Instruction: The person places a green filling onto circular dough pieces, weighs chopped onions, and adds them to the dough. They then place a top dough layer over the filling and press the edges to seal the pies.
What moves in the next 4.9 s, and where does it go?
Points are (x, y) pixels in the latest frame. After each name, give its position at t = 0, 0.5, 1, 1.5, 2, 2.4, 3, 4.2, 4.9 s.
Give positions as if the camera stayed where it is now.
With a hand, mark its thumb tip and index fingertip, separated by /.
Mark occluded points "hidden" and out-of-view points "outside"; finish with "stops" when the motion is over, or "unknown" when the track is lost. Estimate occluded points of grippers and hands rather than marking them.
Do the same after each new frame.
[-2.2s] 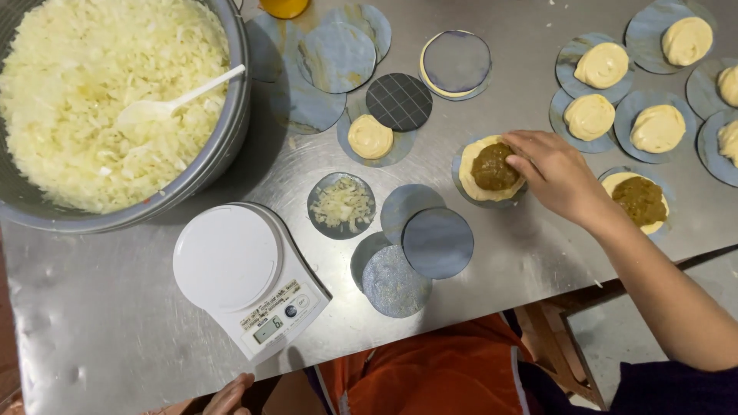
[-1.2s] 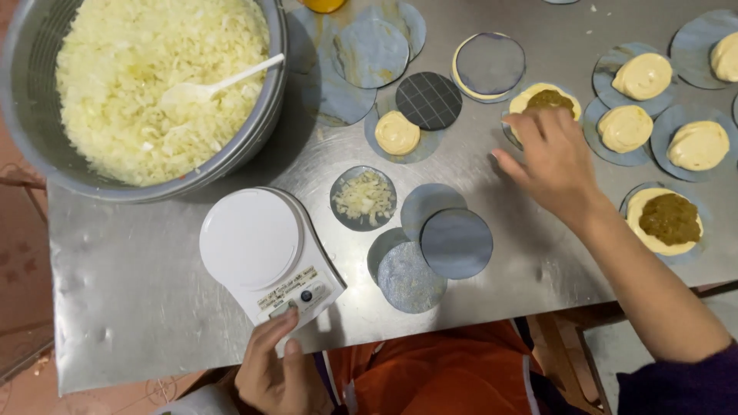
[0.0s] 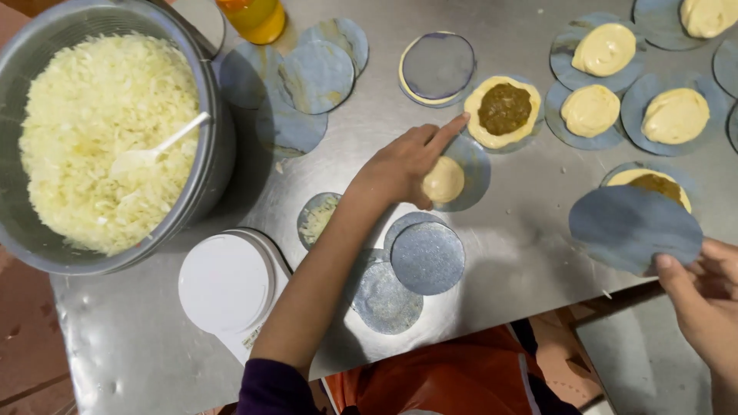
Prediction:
plain dough piece on blue disc: (443, 179) (455, 190) (502, 236) hidden hidden hidden hidden (512, 224) (512, 224)
blue disc with black grid back: (634, 229) (606, 216) (550, 206) (510, 229) (494, 219) (496, 220) (502, 216) (514, 222) (517, 223)
left hand: (421, 212)/(461, 119) (451, 237)/(437, 151) (498, 277)/(512, 187) (489, 257)/(499, 234) (581, 224)/(566, 162) (586, 234)/(582, 174) (584, 229)/(585, 180) (569, 290)/(531, 218) (530, 242)/(530, 230)
right hand: (661, 256)/(662, 245) (632, 242)/(645, 228) (583, 233)/(578, 222) (535, 265)/(517, 249) (540, 261)/(546, 252) (543, 254)/(547, 258) (563, 243)/(563, 258) (559, 245)/(554, 246) (559, 253)/(554, 251)

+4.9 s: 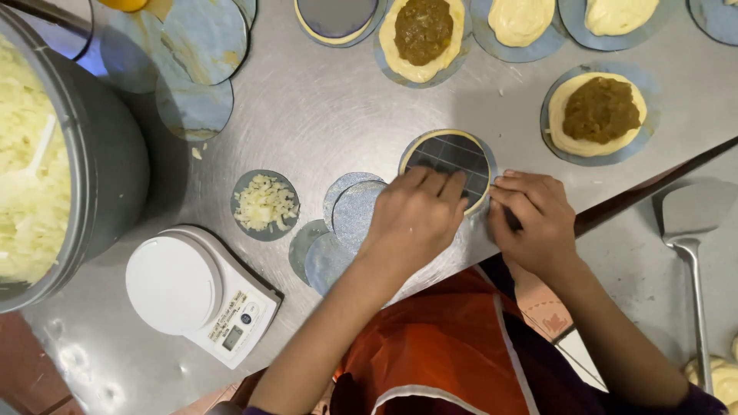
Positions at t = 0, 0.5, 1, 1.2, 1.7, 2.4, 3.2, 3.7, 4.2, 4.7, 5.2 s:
plain dough piece on blue disc: (447, 172) (447, 172) (447, 172) (447, 172) (447, 172) (444, 168) (447, 170) (443, 173) (445, 147) (445, 147) hidden
blue disc with black grid back: (446, 171) (445, 171) (443, 171) (443, 170) (444, 169) (443, 165) (428, 142) (319, 130) stops
left hand: (459, 190)/(458, 177) (450, 206)/(447, 201) (452, 208)/(458, 207) (446, 203)/(451, 208) (452, 194)/(451, 209) (456, 199)/(443, 203) (415, 159)/(422, 154) (282, 112)/(262, 95) (466, 223)/(430, 174) (439, 250)/(420, 213) outside
right hand: (496, 194)/(490, 193) (489, 211)/(480, 205) (488, 199)/(483, 200) (490, 198)/(484, 198) (472, 215)/(472, 207) (465, 220)/(464, 207) (453, 200)/(458, 165) (458, 188)/(453, 152) (459, 176)/(454, 135) (500, 149)/(509, 88) (257, 265)/(254, 252)

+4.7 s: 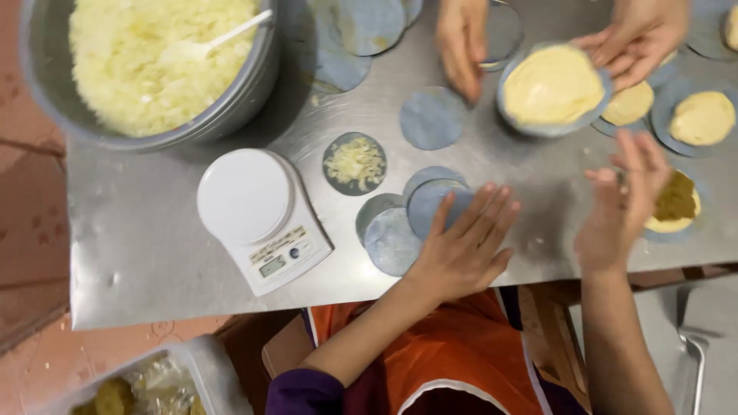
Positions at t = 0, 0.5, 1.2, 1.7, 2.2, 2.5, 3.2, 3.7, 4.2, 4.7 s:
speckled blue disc: (393, 242) (393, 242) (393, 242) (402, 243) (439, 237) (433, 244) (240, 206) stops
white plastic spoon: (208, 47) hidden hidden hidden hidden hidden (205, 51) (183, 51) (183, 31) (184, 62)
plain blue disc with dark rim: (436, 207) (436, 207) (447, 211) (455, 213) (490, 207) (496, 202) (504, 206) stops
blue disc with gold marbling: (428, 180) (428, 180) (428, 180) (443, 190) (450, 200) (454, 191) (442, 206) stops
left hand: (511, 245)/(516, 204) outside (204, 382)/(209, 366) (387, 258)/(358, 231) (436, 257)/(405, 217) (404, 247)/(407, 220) (199, 217)/(178, 210) (180, 280)/(177, 276) stops
right hand: (608, 172)/(620, 136) (340, 203)/(334, 194) (404, 272)/(383, 203) (421, 259)/(410, 202) (468, 227)/(458, 190) (473, 216)/(462, 178) (243, 43)/(231, 32) (229, 35)/(228, 51) (203, 26)/(204, 21) (205, 51)/(204, 44)

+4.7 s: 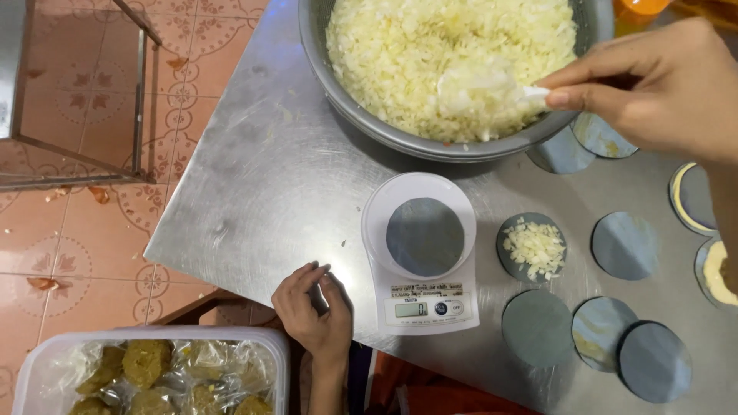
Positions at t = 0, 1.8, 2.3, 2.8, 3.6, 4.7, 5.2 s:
white plastic spoon: (533, 95) hidden hidden (496, 191) (483, 204) hidden hidden

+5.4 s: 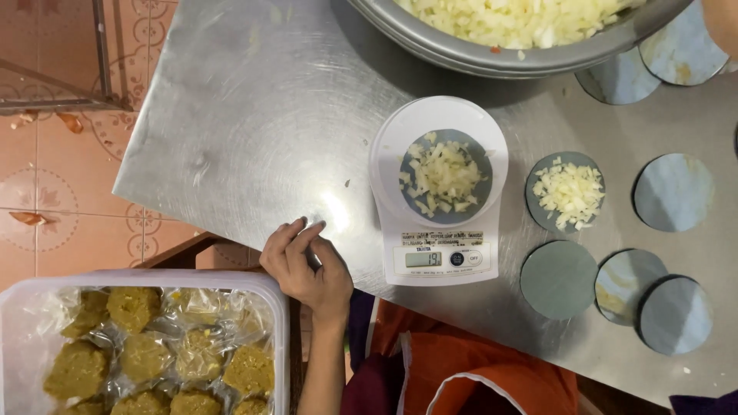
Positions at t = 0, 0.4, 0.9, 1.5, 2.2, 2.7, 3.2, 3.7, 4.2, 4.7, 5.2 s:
speckled blue disc: (445, 176) (445, 176) (445, 176) (445, 176) (445, 176) (445, 176) (445, 176) (443, 180) (450, 187) (472, 186) (532, 195)
white plastic spoon: hidden (504, 126) (512, 162) (495, 151) hidden hidden hidden hidden hidden hidden outside
left hand: (307, 233)/(322, 228) (307, 227)/(315, 215) (485, 210)/(478, 146) (450, 186)/(456, 178) (360, 157)/(366, 136) (371, 162)/(374, 149) (379, 159)/(384, 149) (391, 176)/(386, 168) (396, 193)/(385, 176) (424, 211)/(409, 183) (403, 212)/(409, 189)

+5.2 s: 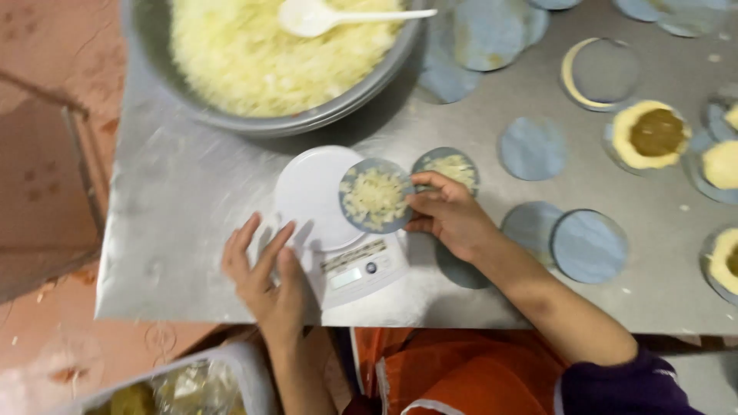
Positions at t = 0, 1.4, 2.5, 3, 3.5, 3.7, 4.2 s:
blue disc with black grid back: (533, 148) (533, 148) (533, 148) (533, 148) (533, 148) (533, 148) (566, 181)
speckled blue disc: (377, 196) outside outside outside stops
small disc with chopped onion: (447, 172) (465, 174) (462, 178) (466, 178) (449, 184) (448, 183) (481, 164)
left hand: (292, 245)/(293, 227) (501, 181)/(485, 161) (500, 164)/(502, 172) (474, 166)/(472, 175) (456, 206)/(429, 163) (454, 217)/(424, 150) (484, 190)/(461, 133)
right hand: (409, 196)/(409, 182) (737, 85)/outside outside (730, 88)/outside (689, 230)/(678, 218) (575, 202)/(578, 164) (543, 205)/(553, 157)

